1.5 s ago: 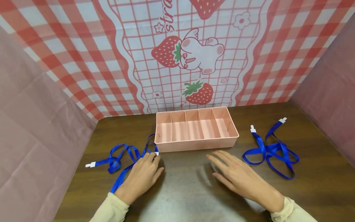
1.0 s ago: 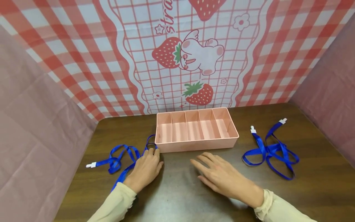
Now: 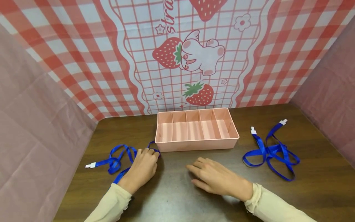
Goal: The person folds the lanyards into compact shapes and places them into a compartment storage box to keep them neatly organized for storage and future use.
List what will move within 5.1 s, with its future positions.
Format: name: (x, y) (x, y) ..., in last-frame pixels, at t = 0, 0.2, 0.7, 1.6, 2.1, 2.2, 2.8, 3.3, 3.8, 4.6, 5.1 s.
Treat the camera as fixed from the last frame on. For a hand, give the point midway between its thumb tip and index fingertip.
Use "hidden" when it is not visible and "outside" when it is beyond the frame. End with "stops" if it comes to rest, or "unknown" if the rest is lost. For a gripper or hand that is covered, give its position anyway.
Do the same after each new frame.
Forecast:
blue lanyard with white clip: (151, 147) (154, 150) (128, 179) (187, 179) (201, 171) (205, 166) (200, 153) (200, 152) (195, 152) (190, 149) (188, 151)
left hand: (161, 159) (165, 160) (182, 156) (177, 157) (171, 157) (169, 156) (163, 155) (157, 154) (147, 151) (133, 145) (128, 147)
right hand: (192, 173) (188, 172) (178, 161) (190, 162) (199, 157) (201, 155) (212, 153) (225, 151) (235, 151) (241, 154) (249, 155)

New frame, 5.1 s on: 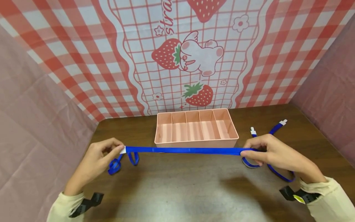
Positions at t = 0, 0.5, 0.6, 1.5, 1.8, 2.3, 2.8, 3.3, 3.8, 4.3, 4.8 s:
blue lanyard with white clip: (186, 150) (186, 153) (186, 155) (189, 161) (187, 162) (180, 166) (179, 161) (182, 169) (187, 172) (189, 181) (191, 187)
left hand: (128, 147) (125, 152) (125, 153) (123, 159) (115, 160) (104, 174) (109, 163) (121, 168) (127, 170) (146, 180) (172, 178)
right hand: (248, 155) (252, 152) (253, 153) (262, 160) (265, 157) (261, 154) (256, 151) (258, 152) (264, 154) (245, 162) (224, 165)

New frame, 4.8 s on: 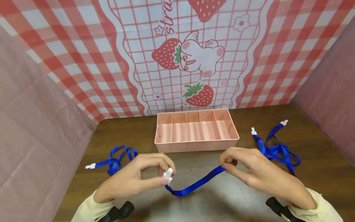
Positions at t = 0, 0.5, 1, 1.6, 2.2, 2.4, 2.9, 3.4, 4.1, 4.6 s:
blue lanyard with white clip: (191, 188) (194, 188) (189, 185) (193, 171) (194, 172) (194, 177) (197, 168) (196, 165) stops
left hand: (172, 179) (197, 178) (200, 173) (208, 165) (206, 174) (205, 173) (204, 169) (203, 166) (199, 167) (193, 168)
right hand: (225, 166) (207, 170) (205, 164) (207, 163) (206, 170) (205, 168) (206, 164) (206, 162) (210, 161) (219, 163)

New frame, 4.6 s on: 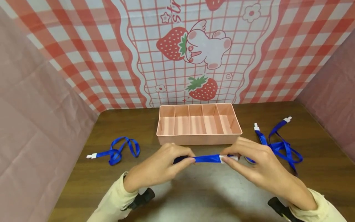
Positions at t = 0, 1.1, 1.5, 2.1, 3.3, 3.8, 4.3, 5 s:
blue lanyard with white clip: (203, 159) (197, 162) (199, 165) (196, 173) (195, 177) (197, 171) (197, 164) (199, 162)
left hand: (198, 162) (175, 167) (172, 173) (172, 189) (193, 175) (203, 167) (199, 162) (195, 164)
right hand: (225, 158) (231, 159) (234, 160) (232, 162) (212, 173) (203, 167) (202, 163) (212, 158)

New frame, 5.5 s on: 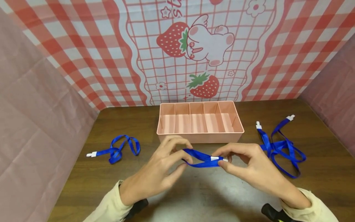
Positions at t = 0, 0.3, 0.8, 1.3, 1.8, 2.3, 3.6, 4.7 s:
blue lanyard with white clip: (204, 160) (203, 163) (200, 166) (200, 171) (201, 176) (202, 175) (197, 166) (204, 167)
left hand: (193, 163) (191, 168) (186, 168) (190, 177) (191, 187) (196, 187) (200, 162) (203, 167)
right hand: (220, 159) (221, 159) (218, 160) (217, 165) (216, 168) (213, 168) (204, 162) (213, 165)

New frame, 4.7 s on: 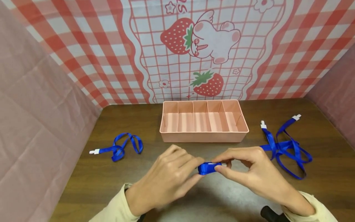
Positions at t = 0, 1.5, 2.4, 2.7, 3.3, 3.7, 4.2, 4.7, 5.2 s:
blue lanyard with white clip: (209, 168) (208, 169) (236, 121) (234, 119) (230, 125) stops
left hand: (207, 168) (207, 171) (189, 141) (187, 143) (186, 144) (184, 144) (183, 141) (147, 138) (120, 151)
right hand: (218, 166) (217, 171) (243, 121) (241, 119) (235, 122) (234, 125) (235, 132) (237, 138) (237, 138)

